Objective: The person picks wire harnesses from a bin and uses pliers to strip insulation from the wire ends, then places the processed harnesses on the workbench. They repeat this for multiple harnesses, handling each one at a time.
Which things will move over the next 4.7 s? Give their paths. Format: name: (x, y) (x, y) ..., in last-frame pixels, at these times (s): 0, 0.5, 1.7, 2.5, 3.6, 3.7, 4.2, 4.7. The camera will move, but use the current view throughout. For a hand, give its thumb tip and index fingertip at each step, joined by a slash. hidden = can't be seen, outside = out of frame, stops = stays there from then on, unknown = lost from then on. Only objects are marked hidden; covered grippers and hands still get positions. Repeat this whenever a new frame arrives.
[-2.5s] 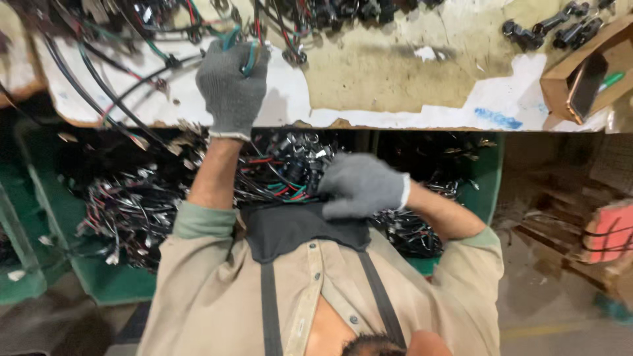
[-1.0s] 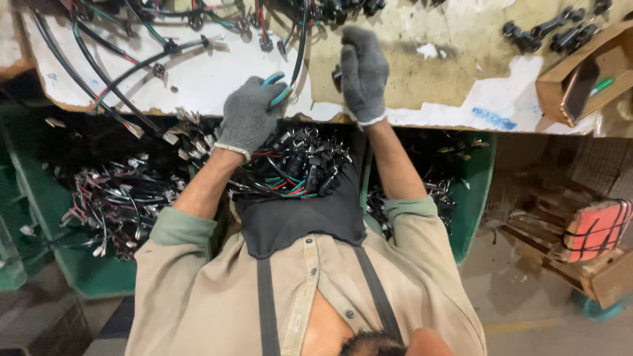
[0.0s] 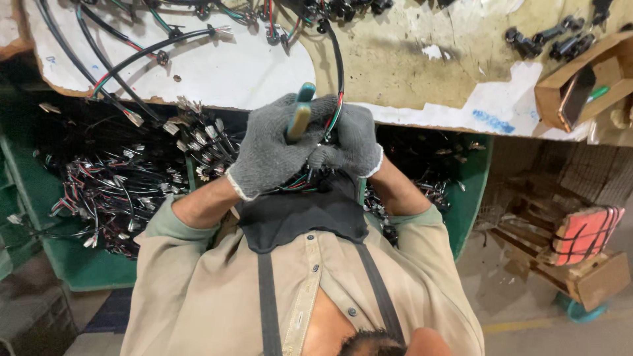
teal-handled pliers: (301, 113) (303, 238) (272, 47) (300, 98) (264, 57) (233, 62) (270, 69) (280, 65)
black wire harness: (339, 74) (275, 117) hidden hidden hidden hidden hidden hidden
black wire harness: hidden hidden (291, 8) (335, 72) hidden hidden hidden hidden
black wire harness: hidden hidden hidden hidden hidden (263, 28) (291, 35) (292, 24)
black plastic socket: hidden hidden outside (338, 129) hidden hidden hidden hidden
black plastic socket: hidden hidden hidden hidden hidden hidden (381, 11) (336, 102)
left hand: (321, 128)/(330, 98) (339, 199)/(334, 190) (267, 65)/(280, 49) (330, 117)/(334, 81) (294, 86)/(278, 79) (264, 70)/(261, 64) (287, 78)/(280, 75) (287, 72)/(294, 56)
right hand: (307, 157)/(313, 112) (299, 182)/(299, 150) (365, 1)/outside (314, 149)/(323, 106) (343, 51)/(347, 29) (334, 20)/outside (390, 4)/outside (315, 104)/(330, 90)

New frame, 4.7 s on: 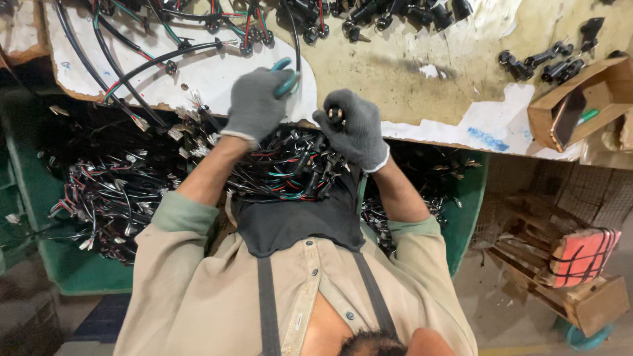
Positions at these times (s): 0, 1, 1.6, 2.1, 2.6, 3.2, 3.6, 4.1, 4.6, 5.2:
teal-handled pliers: (283, 79) (298, 231) (277, 47) (271, 83) (240, 72) (205, 147) (332, 59) (274, 67) (264, 74) (290, 118)
black wire harness: (296, 42) (297, 133) (262, 144) hidden hidden hidden hidden hidden hidden hidden
black wire harness: hidden hidden hidden (278, 26) (275, 57) (300, 95) hidden hidden hidden hidden
black wire harness: hidden hidden hidden hidden hidden hidden hidden (298, 29) (305, 39) (334, 91)
black plastic socket: hidden hidden hidden hidden (320, 114) (298, 147) hidden hidden hidden hidden
black plastic socket: hidden hidden hidden hidden hidden hidden hidden hidden (356, 86) (335, 144)
left hand: (289, 86)/(297, 71) (328, 222)/(335, 202) (282, 46)/(274, 45) (271, 91)/(277, 85) (282, 96)/(283, 73) (272, 171)/(268, 150) (358, 76)/(336, 72) (287, 77)/(280, 66) (282, 84)/(283, 65) (305, 137)/(310, 118)
right hand: (316, 117)/(331, 104) (306, 183)/(309, 171) (308, 191)/(297, 153) (284, 21)/(288, 7) (301, 119)/(311, 101) (293, 167)/(305, 142) (304, 201)/(297, 160) outside/(364, 8) (342, 84)/(349, 55) (310, 163)/(328, 141)

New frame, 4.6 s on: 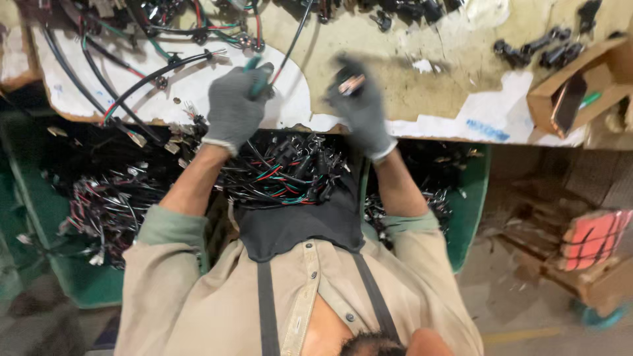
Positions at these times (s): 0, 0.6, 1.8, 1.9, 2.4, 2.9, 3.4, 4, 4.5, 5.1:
teal-handled pliers: (256, 77) (283, 123) (266, 84) (269, 84) (281, 112) (228, 158) (326, 271) (137, 72) (229, 68) (250, 70)
black wire harness: (295, 40) (327, 91) hidden hidden hidden hidden hidden hidden hidden hidden
black wire harness: hidden hidden (285, 36) (286, 39) (309, 65) (275, 92) (260, 111) (227, 150) hidden hidden
black plastic socket: (349, 84) (331, 144) hidden hidden hidden hidden hidden hidden hidden hidden
black plastic socket: hidden hidden hidden (351, 13) (325, 133) hidden hidden hidden hidden hidden
left hand: (275, 86)/(275, 67) (300, 141)/(304, 121) (274, 94)/(273, 89) (276, 95)/(275, 91) (306, 130)/(308, 108) (283, 178)/(281, 158) (347, 202)/(336, 181) (188, 65)/(185, 62) (247, 74)/(240, 79) (262, 87)/(247, 73)
right hand: (335, 83)/(340, 53) (308, 164)/(325, 141) outside (333, 5)/(348, 7) (303, 147)/(321, 112) (290, 175)/(288, 151) (295, 175)/(294, 160) (315, 155)/(298, 151) (330, 215)/(325, 195) (304, 29)/(314, 10)

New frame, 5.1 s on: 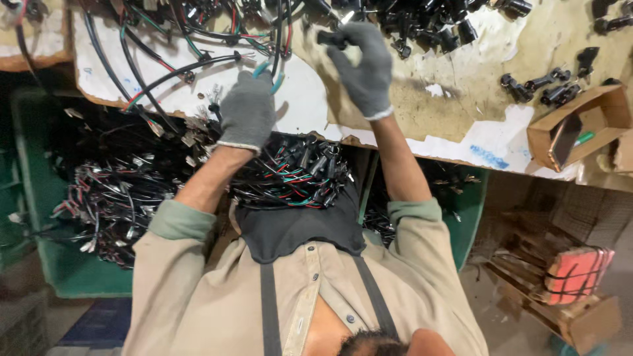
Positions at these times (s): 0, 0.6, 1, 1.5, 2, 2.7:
teal-handled pliers: (268, 77) (307, 123) (251, 156) (301, 29) (277, 97) (270, 104)
black wire harness: (278, 35) (355, 95) (311, 116) hidden hidden hidden
black wire harness: hidden hidden hidden hidden (295, 54) (307, 64)
black plastic socket: (333, 40) (334, 142) hidden hidden hidden hidden
left hand: (278, 94)/(265, 80) (320, 136)/(329, 117) (288, 157)/(280, 150) (299, 43)/(292, 44) (289, 106)/(287, 101) (301, 129)/(305, 109)
right hand: (327, 44)/(338, 28) (308, 162)/(315, 119) (299, 184)/(311, 157) (314, 187)/(309, 156) unknown

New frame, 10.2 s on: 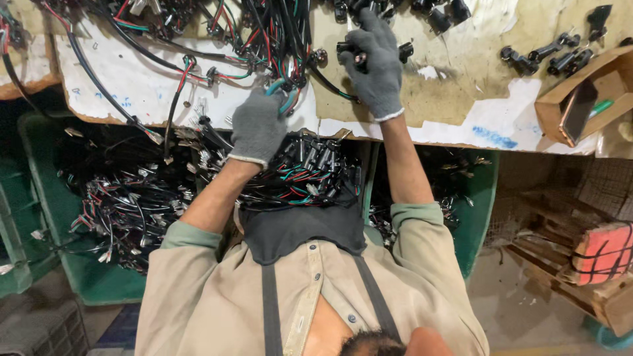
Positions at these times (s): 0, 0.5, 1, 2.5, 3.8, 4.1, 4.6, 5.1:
teal-handled pliers: (281, 96) (290, 92) (320, 92) (275, 80) (316, 119) (252, 107) (273, 101) (256, 109)
black plastic socket: (360, 59) (366, 117) (360, 124) hidden hidden hidden hidden hidden
black plastic socket: hidden hidden hidden hidden (374, 131) (354, 112) (351, 115) (335, 144)
left hand: (290, 106)/(286, 99) (300, 106)/(298, 98) (312, 97)/(312, 91) (296, 79)/(273, 70) (309, 119)/(304, 115) (268, 108)/(263, 99) (271, 114)/(275, 102) (291, 138)/(292, 111)
right hand: (343, 49)/(349, 31) (345, 106)/(360, 105) (341, 120)/(355, 116) (314, 214)/(299, 204) (354, 119)/(369, 123) (336, 107)/(354, 107) (329, 108)/(347, 107) (312, 152)/(329, 136)

